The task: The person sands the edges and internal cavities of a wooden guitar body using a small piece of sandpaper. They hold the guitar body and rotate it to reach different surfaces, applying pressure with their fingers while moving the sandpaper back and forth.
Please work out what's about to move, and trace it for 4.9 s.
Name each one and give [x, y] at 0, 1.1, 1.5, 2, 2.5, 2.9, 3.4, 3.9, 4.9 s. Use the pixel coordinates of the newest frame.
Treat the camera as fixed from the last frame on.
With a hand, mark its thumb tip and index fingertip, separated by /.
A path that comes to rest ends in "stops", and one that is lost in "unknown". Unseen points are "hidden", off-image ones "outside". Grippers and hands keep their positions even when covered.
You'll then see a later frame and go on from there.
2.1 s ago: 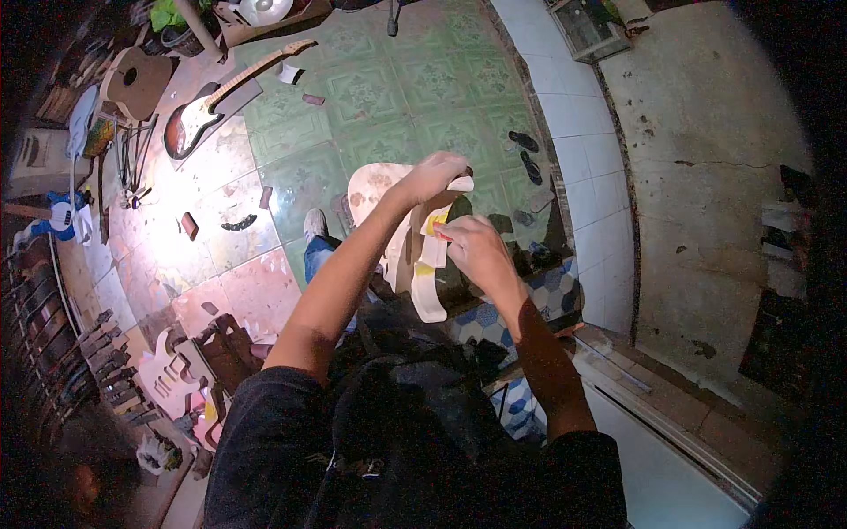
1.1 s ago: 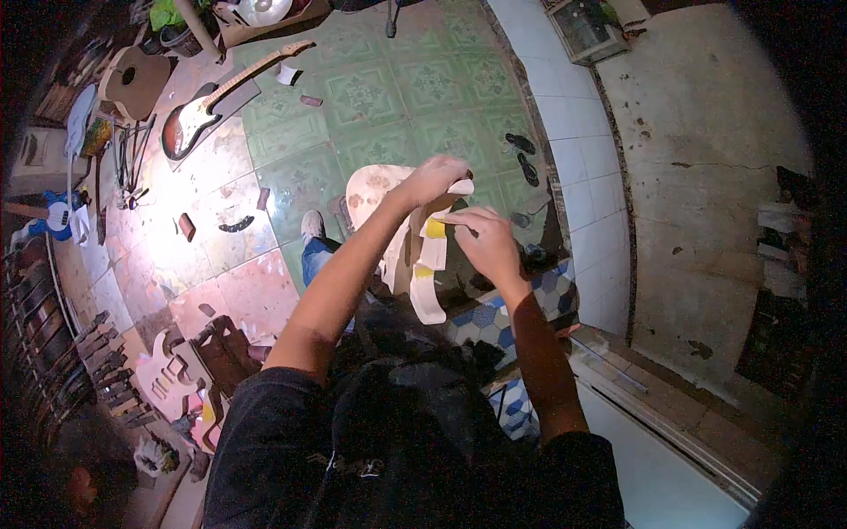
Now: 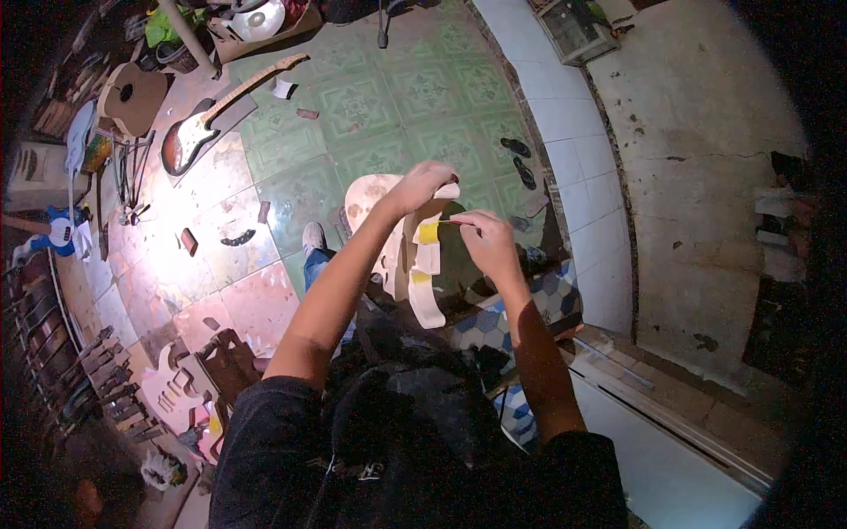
unfinished wooden guitar body with yellow patches: [423, 258] [418, 254] [419, 254] [408, 248] [401, 246] [402, 252] [403, 255] [398, 253] [418, 249]
small red card with yellow edge (sandpaper or spreader): [449, 221] [439, 224] [434, 228] [471, 249] [436, 251] [416, 230] [421, 224] [467, 280] [487, 288]
left hand: [450, 185]/[452, 181] [424, 174]/[431, 187] [422, 173]/[427, 188] [384, 170]/[392, 185] [370, 170]/[379, 185] [381, 169]/[392, 181] [396, 169]/[405, 184] [366, 165]/[380, 181] [396, 165]/[406, 169]
right hand: [467, 227]/[458, 220] [453, 230]/[446, 224] [447, 232]/[439, 224] [477, 258]/[470, 255] [445, 259]/[441, 258] [429, 237]/[421, 230] [437, 236]/[428, 227] [474, 286]/[467, 285] [492, 294]/[486, 288]

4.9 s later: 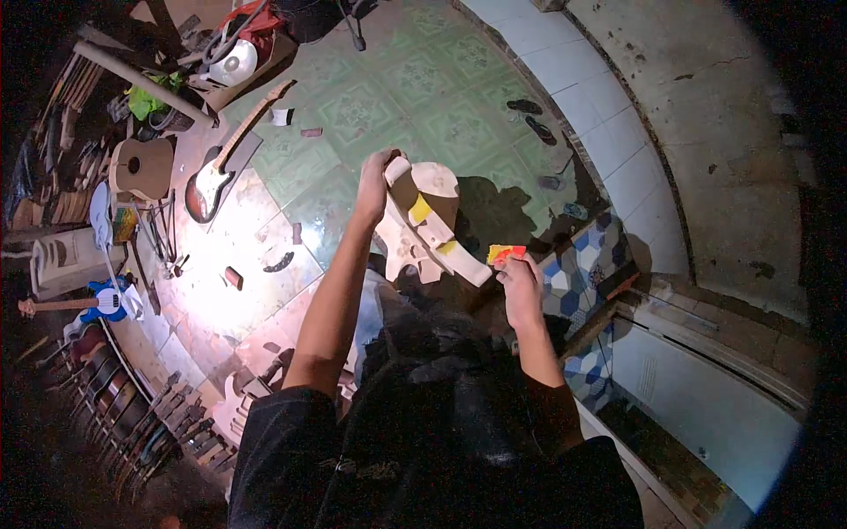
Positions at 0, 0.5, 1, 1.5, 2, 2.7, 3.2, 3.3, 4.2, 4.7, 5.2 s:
unfinished wooden guitar body with yellow patches: [430, 231] [441, 231] [439, 232] [440, 216] [433, 217] [426, 214] [425, 210] [424, 209] [436, 202] [431, 204] [455, 201]
small red card with yellow edge (sandpaper or spreader): [506, 254] [503, 241] [479, 235] [424, 235] [413, 236] [394, 229] [385, 229] [383, 229] [408, 225] [412, 220] [411, 218]
left hand: [384, 157]/[396, 159] [395, 167]/[404, 168] [385, 177]/[395, 184] [363, 196]/[379, 201] [356, 205]/[375, 210] [356, 203]/[374, 208] [350, 201]/[372, 206] [349, 200]/[369, 204] [361, 199]/[378, 205] [367, 204]/[381, 204] [374, 204]/[387, 205]
right hand: [512, 259]/[505, 255] [509, 247]/[503, 243] [484, 244]/[479, 241] [429, 243]/[426, 241] [411, 244]/[417, 245] [390, 236]/[397, 230] [383, 239]/[395, 240] [383, 240]/[394, 240] [406, 230]/[410, 228] [410, 228]/[419, 224] [409, 228]/[425, 220]

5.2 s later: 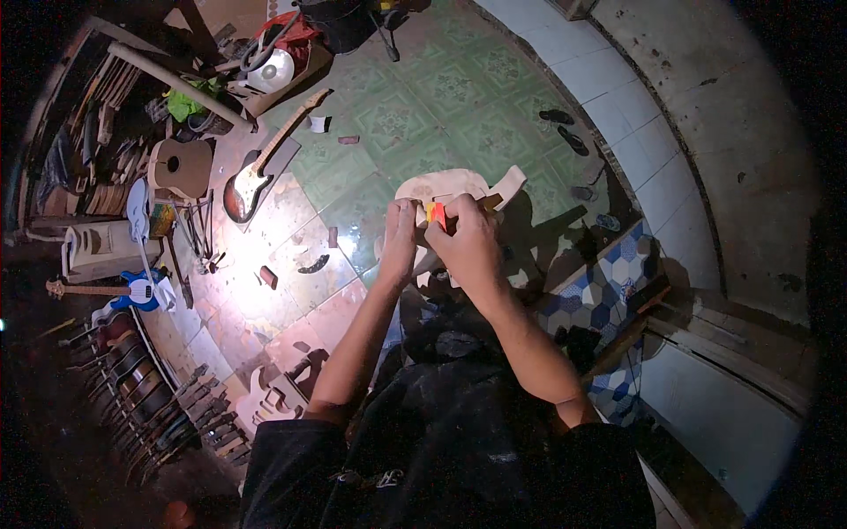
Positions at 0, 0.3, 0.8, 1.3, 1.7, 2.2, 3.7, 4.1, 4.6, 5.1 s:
unfinished wooden guitar body with yellow patches: [482, 202] [435, 227] [476, 216] [480, 215] [475, 207] [469, 207] [452, 220] [461, 218] [473, 209] [474, 199]
small red card with yellow edge (sandpaper or spreader): [437, 214] [455, 201] [430, 216] [433, 218] [432, 223] [454, 220] [463, 232] [435, 234] [453, 226] [481, 215]
left hand: [404, 203]/[417, 205] [394, 204]/[409, 206] [388, 205]/[403, 209] [396, 201]/[412, 208] [403, 200]/[419, 208] [388, 201]/[406, 206] [364, 199]/[389, 201] [375, 199]/[403, 200] [397, 205]/[422, 210] [392, 199]/[420, 206]
right hand: [435, 224]/[450, 217] [456, 206]/[463, 205] [435, 222]/[439, 218] [432, 230]/[440, 220] [435, 226]/[440, 217] [455, 227]/[460, 232] [463, 242]/[467, 240] [435, 245]/[438, 242] [452, 234]/[450, 226] [481, 225]/[481, 222]

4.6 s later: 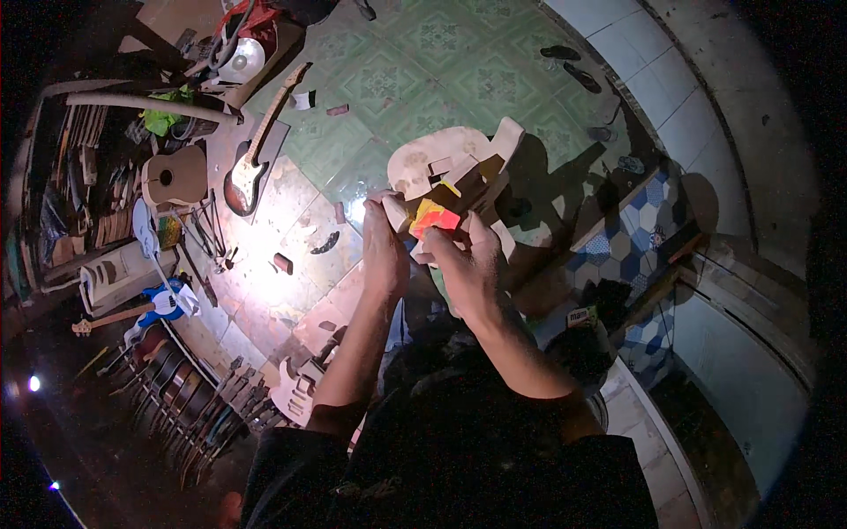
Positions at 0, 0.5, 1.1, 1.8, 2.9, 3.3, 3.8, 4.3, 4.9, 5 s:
unfinished wooden guitar body with yellow patches: [461, 189] [461, 176] [457, 191] [465, 192] [446, 201] [437, 196] [435, 196] [439, 203] [459, 207] [461, 209]
small red card with yellow edge (sandpaper or spreader): [434, 220] [464, 206] [433, 229] [440, 228] [513, 232] [510, 256] [472, 255] [445, 255] [419, 232] [421, 233]
left hand: [366, 203]/[400, 198] [360, 195]/[398, 194] [363, 200]/[397, 198] [371, 204]/[409, 204] [343, 186]/[376, 182] [321, 182]/[356, 180] [318, 186]/[354, 183] [319, 197]/[359, 192] [371, 209]/[394, 208] [366, 207]/[397, 208]
right hand: [433, 232]/[431, 219] [464, 220]/[466, 214] [436, 240]/[443, 237] [439, 236]/[443, 228] [518, 243]/[520, 229] [512, 266]/[510, 256] [477, 264]/[477, 256] [448, 264]/[456, 260] [423, 245]/[437, 244] [425, 247]/[439, 247]

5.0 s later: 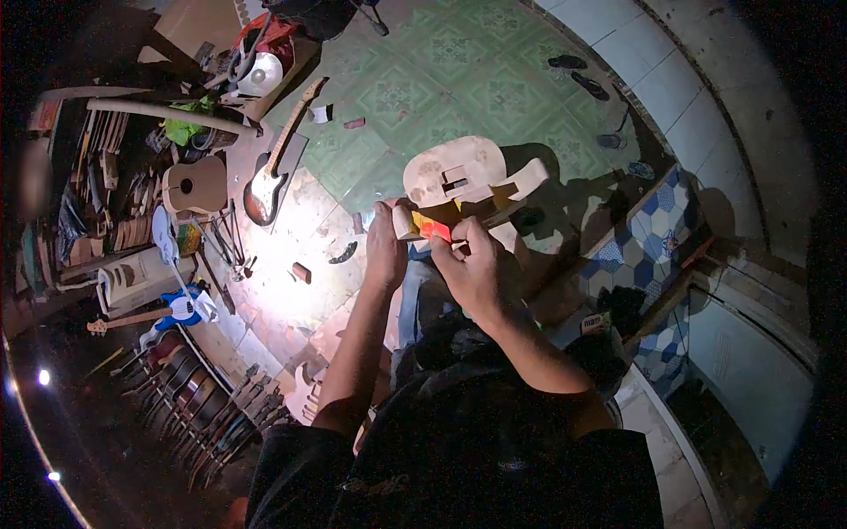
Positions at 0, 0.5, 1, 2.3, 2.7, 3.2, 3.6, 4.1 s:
unfinished wooden guitar body with yellow patches: [470, 208] [472, 208] [475, 200] [486, 206] [485, 206] [474, 214] [506, 217] [420, 196]
small red card with yellow edge (sandpaper or spreader): [431, 229] [426, 238] [449, 221] [458, 225] [447, 228] [541, 212] [608, 220] [662, 222]
left hand: [380, 206]/[410, 209] [408, 218]/[403, 198] [393, 209]/[406, 203] [395, 197]/[421, 196] [406, 205]/[420, 202] [428, 221]/[429, 205] [481, 248]/[462, 216] [350, 193]/[330, 167]
right hand: [436, 242]/[449, 242] [432, 255]/[444, 248] [451, 230]/[461, 227] [459, 236]/[474, 239] [451, 239]/[464, 241] [548, 224]/[551, 224] [616, 230]/[616, 232] [670, 235]/[667, 228]

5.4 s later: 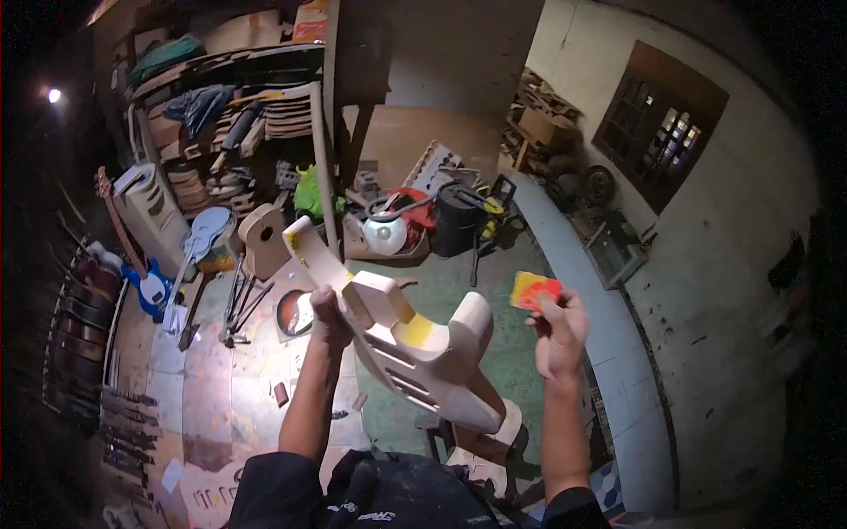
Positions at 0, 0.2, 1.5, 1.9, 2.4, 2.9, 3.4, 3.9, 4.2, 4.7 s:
unfinished wooden guitar body with yellow patches: [410, 357] [418, 370] [463, 389] [457, 389] [454, 387] [454, 367] [445, 373] stops
small red card with yellow edge (sandpaper or spreader): [535, 292] [494, 257] [405, 236] [412, 235] [485, 203] [430, 244] [408, 261] [433, 273] [415, 266] [412, 272]
left hand: [325, 287]/[362, 273] [341, 292]/[369, 279] [408, 287]/[432, 279] [406, 287]/[431, 281] [405, 300]/[416, 296] [423, 308]/[415, 292] [418, 308]/[412, 290] [416, 311]/[410, 296] stops
right hand: [550, 302]/[552, 292] [511, 268]/[518, 266] [426, 263]/[443, 257] [435, 264]/[443, 256] [504, 216]/[507, 199] [446, 255]/[450, 245] [428, 292]/[428, 276] [445, 305]/[460, 300] [434, 298]/[450, 292] [430, 307]/[444, 300]

